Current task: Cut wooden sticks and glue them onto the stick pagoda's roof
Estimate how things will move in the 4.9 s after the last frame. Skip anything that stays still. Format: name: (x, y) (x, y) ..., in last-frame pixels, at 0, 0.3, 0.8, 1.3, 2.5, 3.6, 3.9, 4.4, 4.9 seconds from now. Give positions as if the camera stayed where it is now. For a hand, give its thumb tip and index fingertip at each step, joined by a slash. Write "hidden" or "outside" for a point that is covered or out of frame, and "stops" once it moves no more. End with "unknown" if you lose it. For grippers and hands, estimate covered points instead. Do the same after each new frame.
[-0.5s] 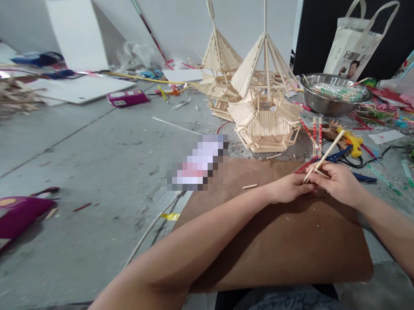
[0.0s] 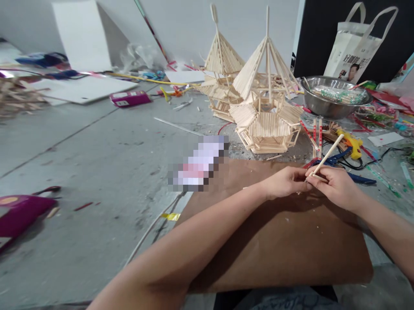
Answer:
blue pipe cutter: (346, 167) (346, 167) (346, 167) (346, 167) (329, 168) (347, 145) (359, 135) (348, 134) (345, 141)
long wooden stick: (327, 156) (323, 160) (322, 161) (306, 146) (303, 143) (301, 122) (300, 121) (305, 123) (322, 136)
short wooden stick: hidden hidden hidden (301, 161) hidden hidden hidden (297, 150) hidden
medium wooden stick: (320, 178) (321, 176) (322, 175) (330, 148) (303, 172) (301, 157) hidden hidden hidden
left hand: (316, 190)/(320, 187) (311, 186)/(311, 192) (312, 188)/(313, 191) (307, 172)/(308, 178) (302, 163)/(301, 172) (291, 155)/(294, 159) (295, 155)/(299, 152) (301, 159)/(302, 164) (308, 168)/(306, 176)
right hand: (309, 178)/(304, 180) (309, 177)/(303, 177) (309, 176)/(304, 174) (326, 155)/(321, 152) (334, 163)/(331, 162) (355, 153)/(348, 146) (353, 153)/(354, 149) (343, 153)/(338, 146) (340, 153)/(317, 145)

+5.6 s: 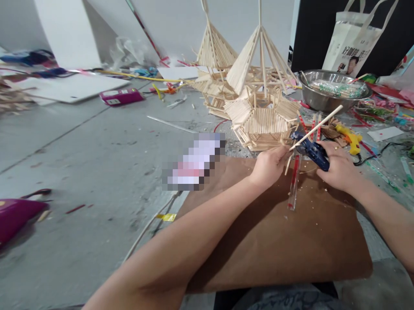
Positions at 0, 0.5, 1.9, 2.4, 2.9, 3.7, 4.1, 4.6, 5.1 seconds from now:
blue pipe cutter: (314, 152) (313, 154) (312, 154) (310, 157) (320, 179) (320, 181) (323, 181) (312, 157) (313, 163)
long wooden stick: (315, 128) (320, 134) (319, 134) (320, 133) (307, 153) (310, 154) (311, 154) (315, 131) (327, 148)
clear and red chopstick wrapper: (294, 179) (294, 179) (294, 179) (337, 199) (337, 213) (316, 201) stops
left hand: (289, 153)/(292, 153) (289, 154)/(292, 155) (289, 157)/(291, 155) (291, 155)/(288, 161) (292, 166)/(291, 169) (291, 171)/(290, 172) (294, 166)/(292, 166) (293, 151)/(284, 162) (295, 161)/(293, 164)
right hand: (318, 167)/(315, 143) (317, 169)/(312, 147) (314, 169)/(314, 154) (313, 172)/(312, 155) (316, 187)/(320, 188) (315, 189)/(321, 194) (316, 192)/(318, 192) (313, 174)/(310, 159) (316, 179)/(308, 152)

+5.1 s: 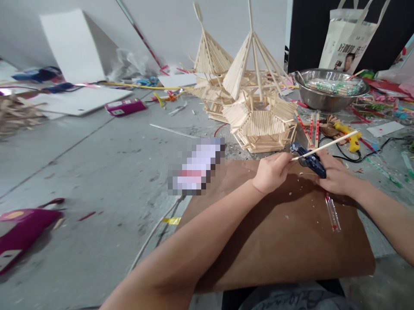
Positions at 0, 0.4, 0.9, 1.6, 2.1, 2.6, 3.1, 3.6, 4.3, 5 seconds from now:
blue pipe cutter: (312, 162) (312, 164) (311, 160) (312, 161) (313, 162) (315, 162) (314, 157) (315, 158) (318, 152) (318, 152)
long wooden stick: (324, 146) (329, 152) (321, 144) (326, 144) (326, 143) (327, 141) (323, 137) (323, 140) (323, 156) (310, 166)
short wooden stick: hidden hidden (293, 155) (295, 157) (296, 157) (296, 157) (296, 153) (296, 155) (302, 164) (303, 165)
left hand: (293, 160)/(291, 164) (291, 162)/(290, 165) (294, 160)/(294, 163) (297, 162)/(291, 172) (300, 161)/(295, 172) (301, 160)/(295, 172) (300, 159)/(295, 166) (304, 160)/(297, 171) (307, 168)/(299, 178) (311, 168)/(302, 179)
right hand: (316, 177)/(307, 151) (311, 179)/(303, 156) (314, 173)/(309, 150) (311, 172)/(311, 153) (313, 172)/(310, 153) (315, 173)/(311, 153) (317, 172)/(309, 147) (319, 169)/(310, 144) (316, 166)/(308, 159) (313, 165)/(316, 165)

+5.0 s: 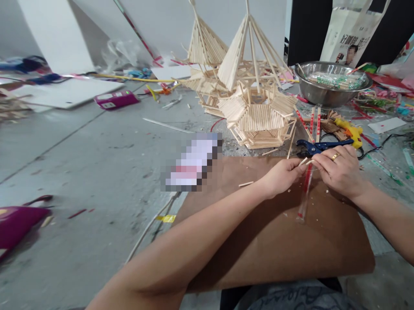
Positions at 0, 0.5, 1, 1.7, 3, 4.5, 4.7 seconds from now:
long wooden stick: (309, 163) (308, 173) (310, 178) (305, 179) (301, 168) hidden hidden
short wooden stick: (303, 162) (301, 170) (297, 156) (303, 161) (296, 156) (275, 158) (279, 158)
medium wooden stick: hidden hidden hidden (296, 183) (287, 177) (277, 165) (277, 162)
left hand: (311, 165)/(301, 177) (311, 177)/(298, 188) (306, 164)/(305, 170) (313, 169)/(310, 177) (299, 167)/(302, 172) (265, 161)/(269, 162) (267, 157)/(269, 158)
right hand: (313, 162)/(316, 162) (311, 173)/(309, 174) (305, 166)/(305, 166) (307, 164)/(307, 165) (312, 158)/(313, 159) (306, 171)/(303, 171) (306, 171)/(303, 171)

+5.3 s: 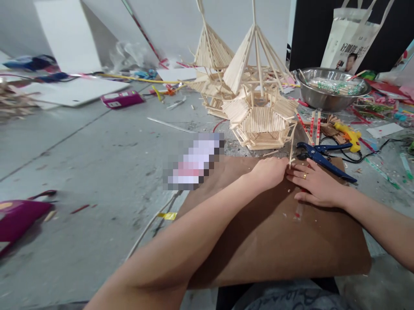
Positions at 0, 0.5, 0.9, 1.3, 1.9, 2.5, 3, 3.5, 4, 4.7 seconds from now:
long wooden stick: (292, 148) (292, 169) (295, 178) (303, 182) (302, 179) (301, 180) (302, 180) (312, 155) (325, 147) (327, 162)
short wooden stick: (292, 161) (291, 160) (295, 160) (294, 155) (278, 141) (278, 143) (274, 143) (291, 153) (297, 161) (307, 177)
left hand: (284, 167)/(284, 168) (291, 165)/(285, 168) (296, 165)/(287, 172) (295, 158)/(289, 167) (281, 145)/(288, 140) (280, 146)/(284, 138) (277, 147)/(282, 144) (280, 158)/(287, 149) (296, 163)/(298, 161) (326, 188)/(309, 200)
right hand: (294, 198)/(285, 179) (299, 186)/(289, 186) (297, 195)/(294, 197) (312, 198)/(298, 198) (307, 195)/(298, 193) (304, 197)/(297, 193) (305, 196)/(297, 192) (316, 167)/(310, 162) (342, 136)/(337, 139) (313, 174)/(305, 173)

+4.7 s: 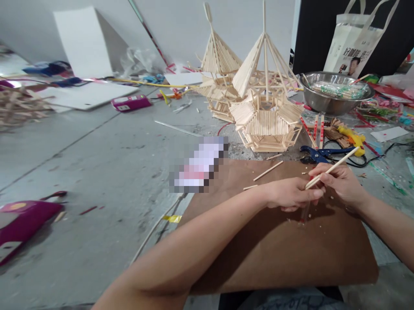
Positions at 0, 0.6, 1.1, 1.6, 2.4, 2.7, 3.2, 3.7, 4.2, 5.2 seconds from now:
long wooden stick: (333, 167) (331, 160) (291, 140) (288, 142) (311, 142) (312, 143) (311, 141) (318, 141) (317, 138) (307, 137)
short wooden stick: (312, 182) (316, 175) (294, 156) (297, 158) (301, 162) hidden hidden hidden hidden (299, 158)
left hand: (331, 193)/(314, 205) (324, 180)/(319, 193) (308, 160)/(309, 165) (298, 159)/(302, 157) (305, 171)/(310, 172) (307, 173)/(308, 175) (305, 171)/(306, 177) (302, 169)/(305, 173) (301, 169)/(301, 172) (299, 165)/(298, 171)
right hand: (318, 178)/(310, 177) (320, 167)/(314, 168) (312, 180)/(310, 164) (303, 190)/(297, 185) (313, 171)/(306, 165) (304, 166)/(298, 163) (298, 162)/(296, 167) (302, 160)/(299, 167) (300, 160)/(299, 163) (324, 165)/(328, 156)

